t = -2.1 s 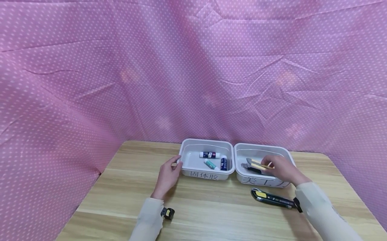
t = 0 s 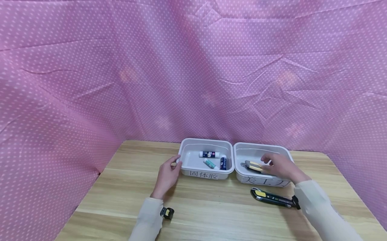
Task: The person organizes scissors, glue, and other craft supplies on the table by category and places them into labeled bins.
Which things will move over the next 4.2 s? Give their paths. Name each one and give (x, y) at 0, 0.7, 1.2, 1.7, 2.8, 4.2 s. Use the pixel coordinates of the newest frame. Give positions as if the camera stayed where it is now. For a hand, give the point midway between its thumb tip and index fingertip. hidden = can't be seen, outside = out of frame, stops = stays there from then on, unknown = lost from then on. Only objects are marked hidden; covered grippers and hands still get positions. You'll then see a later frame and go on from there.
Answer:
right hand: (258, 165) (261, 164) (263, 167) (270, 178) (272, 197) (272, 202)

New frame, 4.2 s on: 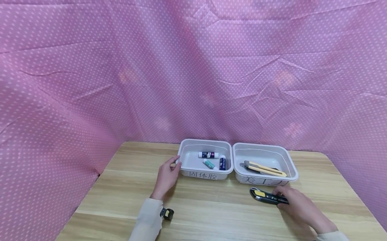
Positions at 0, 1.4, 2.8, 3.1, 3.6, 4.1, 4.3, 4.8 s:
black utility knife with yellow slider: (273, 198) (274, 195) (275, 171) (274, 166) (270, 162) (268, 157) (266, 156) (263, 156)
right hand: (272, 201) (275, 198) (276, 174) (276, 169) (270, 165) (267, 160) (265, 158) (262, 158)

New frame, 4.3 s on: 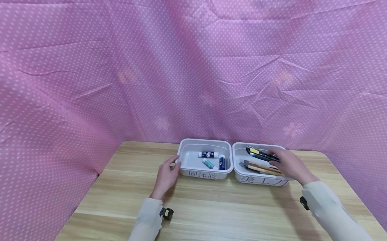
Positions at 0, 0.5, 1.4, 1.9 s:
black utility knife with yellow slider: (265, 156) (263, 156) (260, 160) (260, 162)

